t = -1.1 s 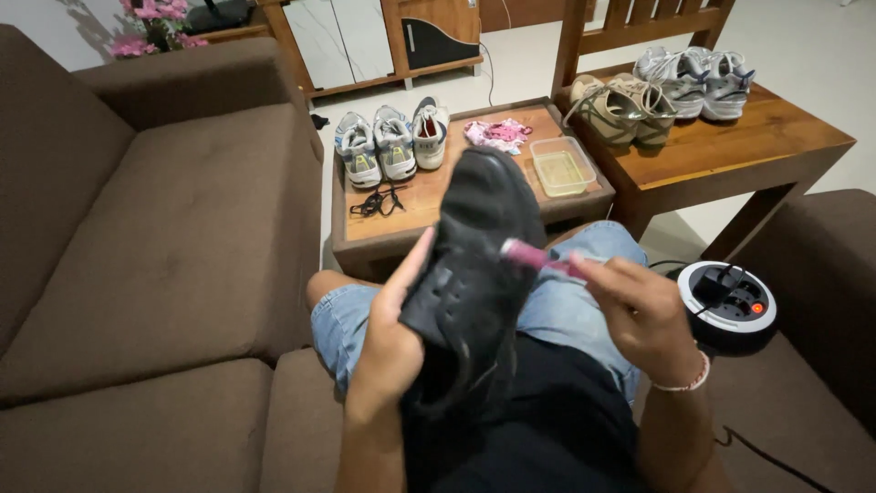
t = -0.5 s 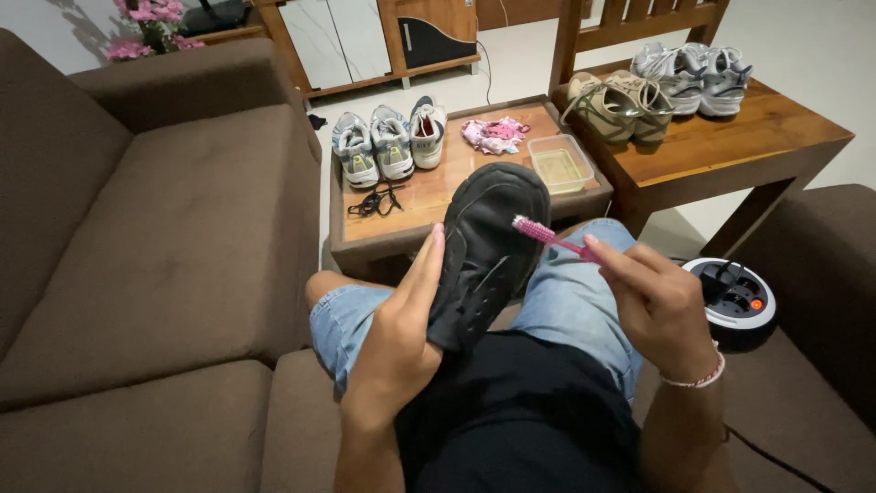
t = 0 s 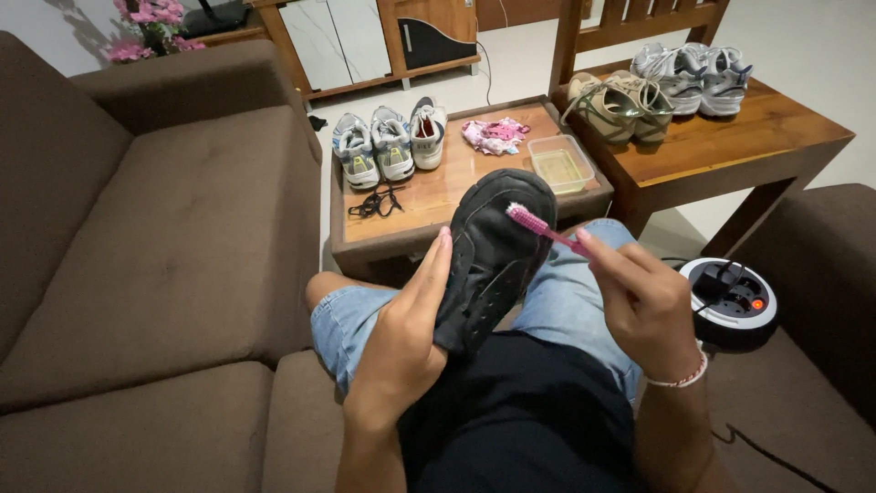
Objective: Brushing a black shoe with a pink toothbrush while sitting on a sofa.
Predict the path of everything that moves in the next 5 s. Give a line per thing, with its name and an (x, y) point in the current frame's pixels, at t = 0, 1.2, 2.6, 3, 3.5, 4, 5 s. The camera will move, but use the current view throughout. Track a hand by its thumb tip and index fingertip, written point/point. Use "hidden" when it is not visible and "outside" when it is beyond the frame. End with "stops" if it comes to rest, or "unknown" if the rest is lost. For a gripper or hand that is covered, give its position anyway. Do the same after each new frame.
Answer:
black leather shoe: (490, 263) (468, 271) (482, 273) (467, 266) (459, 263) (454, 263) (490, 257)
pink toothbrush: (563, 238) (557, 296) (583, 230) (543, 291) (553, 267) (532, 293) (619, 176)
left hand: (415, 331)/(448, 239) (428, 295)/(411, 231) (449, 297)/(437, 231) (424, 294)/(416, 226) (424, 294)/(406, 226) (423, 290)/(401, 224) (445, 284)/(456, 232)
right hand: (595, 263)/(584, 230) (579, 306)/(559, 282) (604, 257)/(594, 225) (569, 298)/(547, 271) (575, 281)/(559, 252) (555, 298)/(537, 269) (597, 250)/(591, 186)

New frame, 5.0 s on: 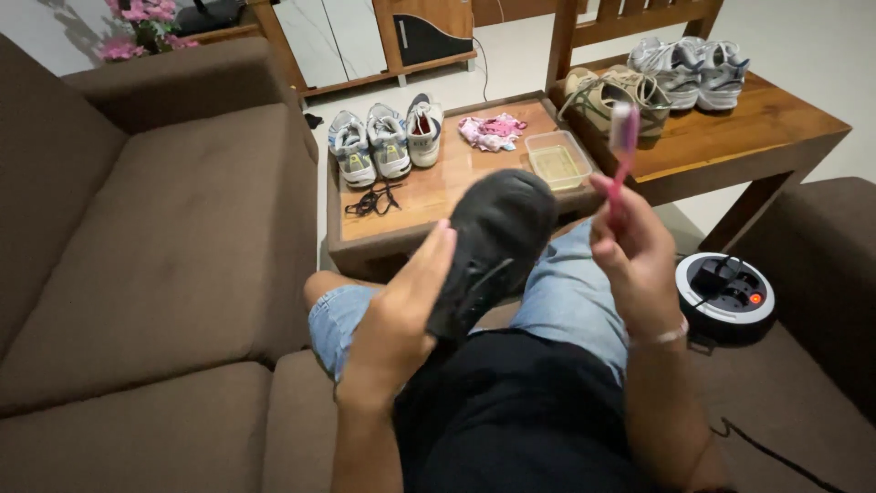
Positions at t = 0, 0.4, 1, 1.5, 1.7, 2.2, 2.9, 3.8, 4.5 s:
black leather shoe: (490, 253) (518, 246) (442, 264) (452, 273) (461, 280) (470, 296) (457, 285) (453, 273) (451, 271)
pink toothbrush: (620, 170) (588, 158) (547, 288) (522, 270) (513, 300) (518, 278) (515, 263) (514, 293) (516, 309)
left hand: (445, 281)/(456, 228) (447, 276)/(473, 227) (398, 240)/(435, 236) (440, 253)/(457, 236) (445, 265)/(464, 239) (467, 282)/(479, 252) (448, 260)/(464, 242) (438, 242)/(446, 224) (441, 235)/(442, 222)
right hand: (599, 245)/(592, 180) (534, 211)/(551, 191) (474, 325)/(519, 282) (557, 280)/(531, 255) (551, 293)/(517, 275) (557, 288)/(529, 276) (560, 283)/(529, 261) (568, 298)/(523, 288) (566, 308)/(524, 306)

